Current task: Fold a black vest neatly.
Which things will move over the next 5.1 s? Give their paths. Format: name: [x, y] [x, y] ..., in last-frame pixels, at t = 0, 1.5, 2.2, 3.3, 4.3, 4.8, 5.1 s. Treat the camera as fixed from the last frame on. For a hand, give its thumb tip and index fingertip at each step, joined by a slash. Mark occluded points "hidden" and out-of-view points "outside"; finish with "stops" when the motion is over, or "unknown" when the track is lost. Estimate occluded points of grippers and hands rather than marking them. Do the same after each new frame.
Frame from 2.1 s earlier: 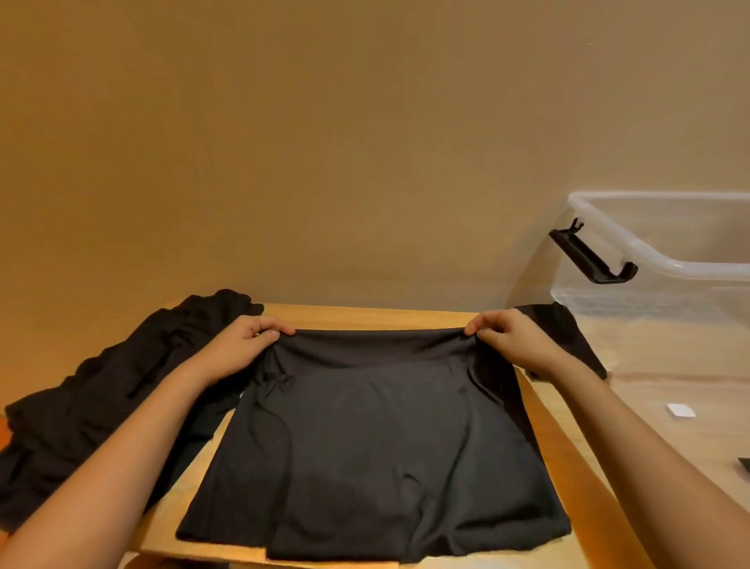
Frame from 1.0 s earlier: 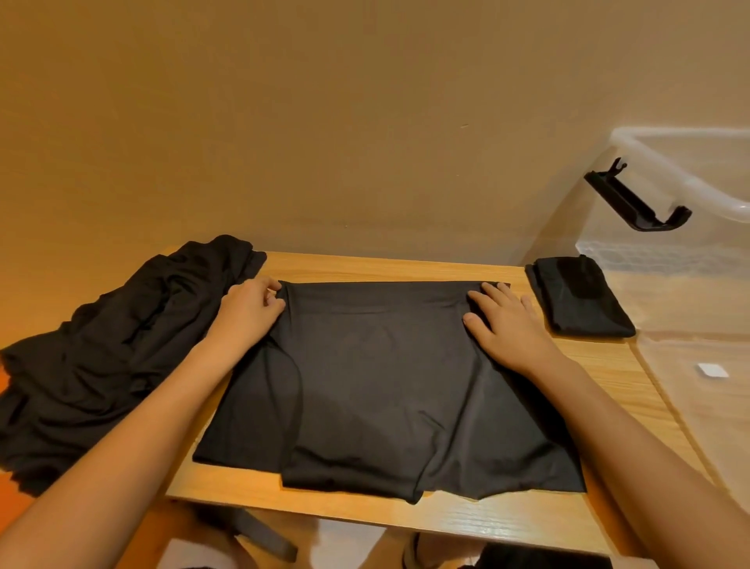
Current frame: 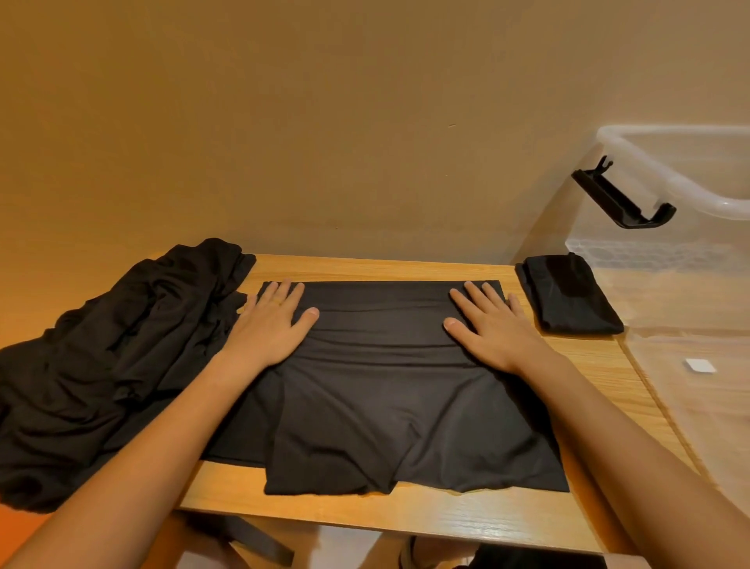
black vest: [382, 385] [387, 388] [393, 392] [401, 362] [388, 390] [391, 387] [394, 396]
left hand: [313, 307]/[299, 281] [278, 398]/[268, 345] [293, 282]/[271, 292] [527, 478]/[494, 429] [337, 496]/[345, 496] [267, 317]/[242, 302] [273, 302]/[270, 305]
right hand: [447, 318]/[454, 286] [488, 403]/[475, 351] [485, 291]/[493, 272] [515, 327]/[522, 324] [522, 449]/[521, 457] [435, 295]/[435, 296] [391, 264]/[398, 256]

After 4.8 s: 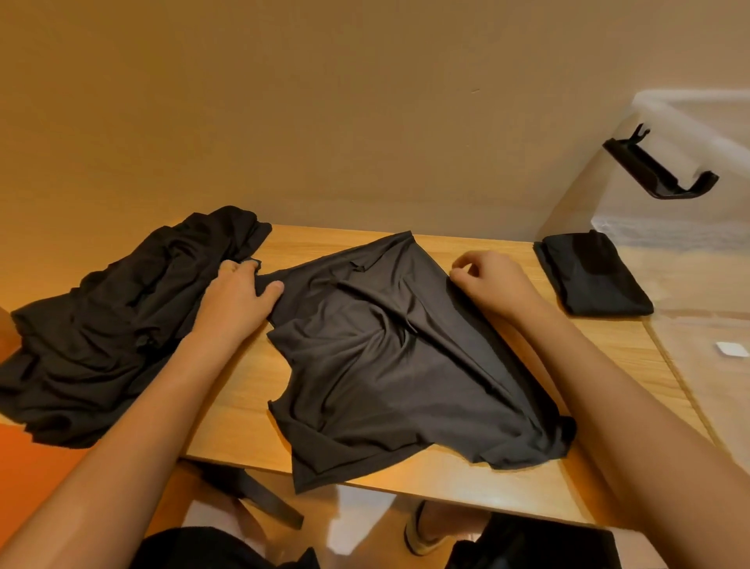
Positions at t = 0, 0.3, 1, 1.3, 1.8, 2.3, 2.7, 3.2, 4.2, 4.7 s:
black vest: [401, 358] [404, 368] [415, 359] [420, 351] [417, 337] [418, 342] [419, 347] [415, 368] [413, 350] [414, 352]
left hand: [280, 283]/[256, 268] [286, 269]/[283, 272] [356, 224]/[353, 229] [355, 234]/[355, 213] [318, 330]/[315, 292] [324, 443]/[333, 428] [303, 439]/[316, 437] [278, 419]/[297, 407] [324, 332]/[321, 322] [407, 422]/[415, 367]
right hand: [450, 268]/[450, 270] [406, 236]/[414, 229] [493, 223]/[494, 229] [487, 239]/[492, 218] [500, 360]/[489, 316] [537, 470]/[513, 432] [554, 445]/[526, 426] [562, 439]/[540, 434] [503, 370]/[502, 345] [419, 429]/[409, 369]

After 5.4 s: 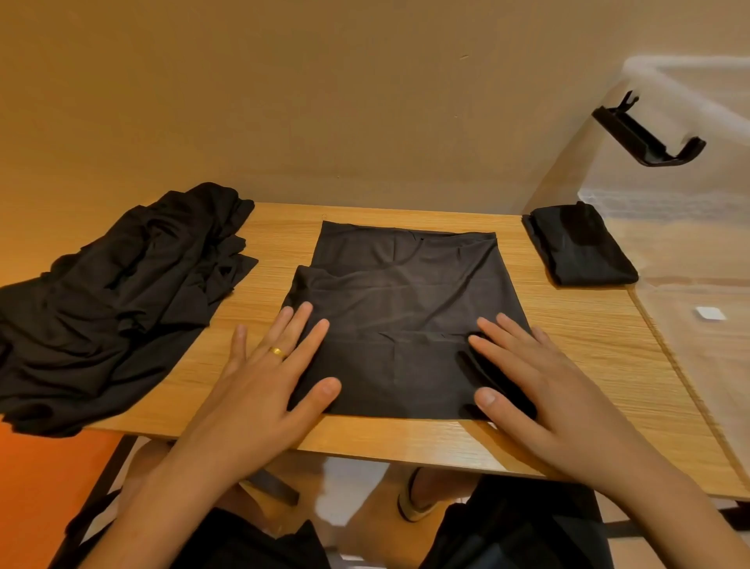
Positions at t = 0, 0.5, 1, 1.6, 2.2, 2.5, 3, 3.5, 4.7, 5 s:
black vest: [404, 323] [404, 324] [403, 321] [406, 326] [407, 331] [407, 327] [408, 338] [409, 344] stops
left hand: [333, 379]/[327, 313] [327, 365]/[333, 315] [301, 349]/[298, 308] [317, 244]/[307, 235] [331, 225]/[324, 225] [320, 228]/[320, 213] [306, 258]/[315, 247] [290, 314]/[308, 308] [293, 268]/[326, 258] [393, 297]/[384, 266]
right hand: [477, 392]/[465, 335] [493, 381]/[478, 325] [524, 374]/[508, 322] [496, 256]/[497, 240] [487, 235]/[489, 238] [487, 234]/[489, 240] [504, 267]/[496, 265] [517, 328]/[505, 323] [497, 287]/[478, 280] [408, 294]/[410, 262]

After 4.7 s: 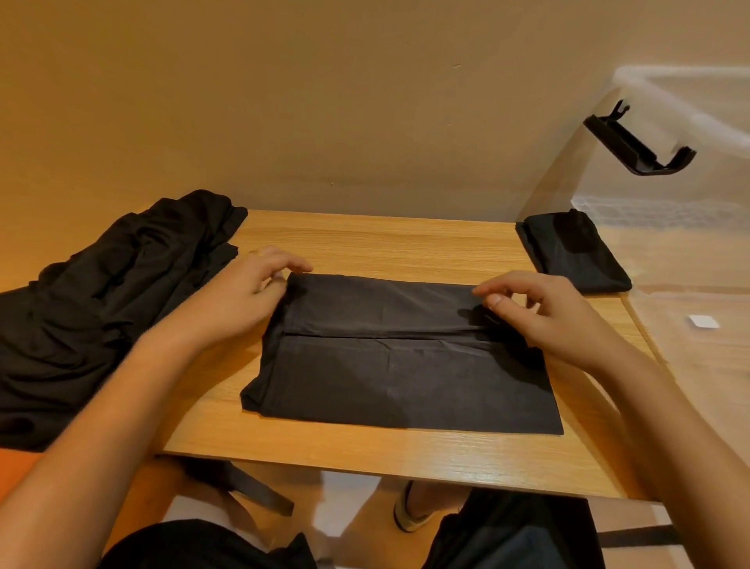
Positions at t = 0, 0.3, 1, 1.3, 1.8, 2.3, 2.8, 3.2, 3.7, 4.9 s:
black vest: [401, 354] [398, 352] [399, 355] [400, 352] [397, 352] [400, 352] [400, 352] [400, 353] [398, 344] [394, 313]
left hand: [284, 277]/[317, 266] [385, 306]/[376, 274] [363, 317]/[341, 274] [369, 294]/[352, 259] [356, 309]/[338, 270] [314, 308]/[291, 270] [285, 262]/[283, 250] [314, 286]/[311, 283] [307, 267]/[310, 251] [278, 275]/[288, 262]
right hand: [489, 296]/[471, 289] [401, 302]/[403, 270] [439, 317]/[453, 279] [430, 291]/[442, 256] [439, 317]/[445, 278] [481, 320]/[481, 285] [493, 287]/[503, 286] [496, 291]/[502, 295] [496, 275]/[493, 261] [511, 274]/[500, 270]

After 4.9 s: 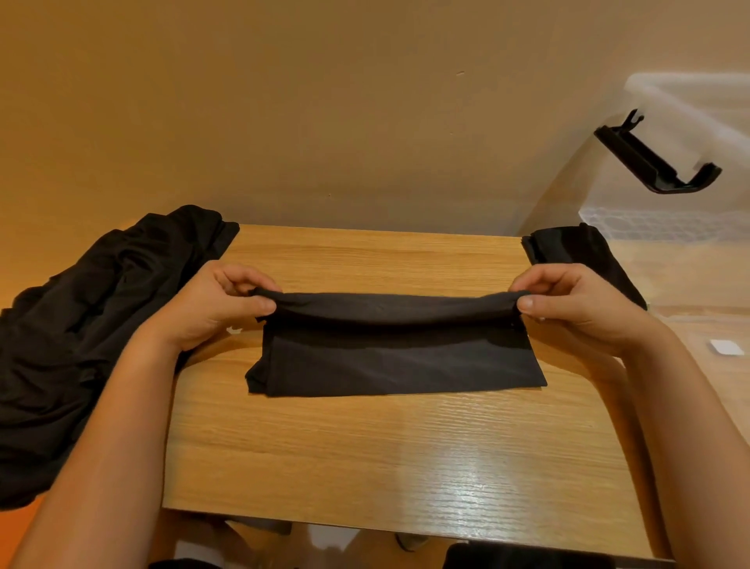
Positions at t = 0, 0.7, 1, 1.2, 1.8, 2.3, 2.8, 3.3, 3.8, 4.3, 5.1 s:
black vest: [396, 344] [396, 356] [396, 355] [395, 354] [391, 357] [388, 356] [395, 356] [384, 344] [359, 351] [361, 352] [372, 341]
left hand: [269, 309]/[280, 290] [271, 366]/[286, 354] [278, 324]/[272, 344] [305, 272]/[306, 291] [379, 348]/[371, 300] [334, 340]/[326, 293] [306, 329]/[306, 329] [292, 328]/[294, 323] [317, 390]/[334, 352] [295, 427]/[327, 404] [343, 365]/[346, 321]
right hand: [524, 305]/[509, 296] [531, 361]/[513, 352] [526, 315]/[519, 340] [504, 288]/[489, 303] [407, 354]/[387, 312] [432, 350]/[415, 305] [473, 324]/[483, 324] [467, 300]/[466, 297] [370, 244]/[367, 230] [393, 425]/[369, 400] [372, 418]/[370, 351]

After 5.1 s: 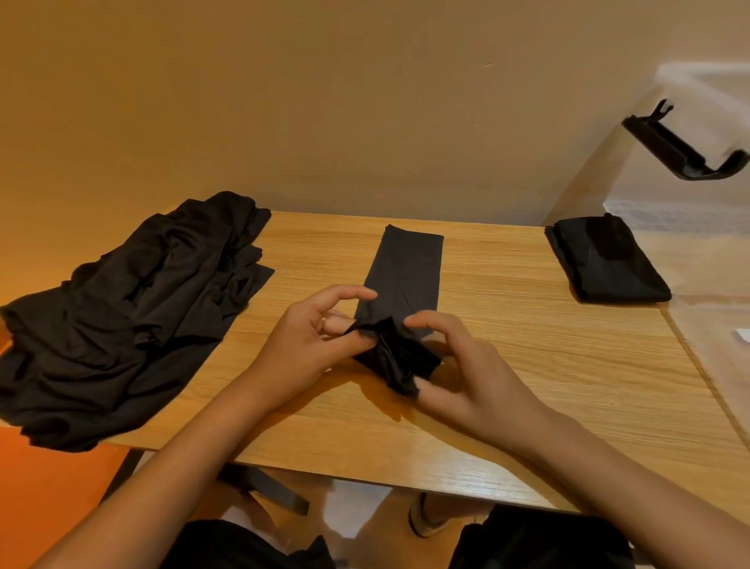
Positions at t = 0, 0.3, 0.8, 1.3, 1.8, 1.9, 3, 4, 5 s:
black vest: [403, 311] [405, 307] [408, 315] [413, 334] [409, 320] [408, 315] [406, 310] [405, 314] [413, 323]
left hand: [374, 335]/[377, 294] [375, 315]/[366, 271] [375, 304]/[370, 286] [387, 331]/[394, 309] [381, 281]/[374, 245] [381, 274]/[373, 247] [397, 300]/[390, 252] [402, 279]/[391, 228] [391, 314]/[375, 256]
right hand: [401, 383]/[401, 320] [442, 328]/[439, 294] [449, 314]/[452, 292] [441, 326]/[439, 318] [435, 287]/[422, 272] [432, 277]/[419, 262] [404, 306]/[406, 258] [428, 333]/[447, 337] [451, 316]/[452, 272]

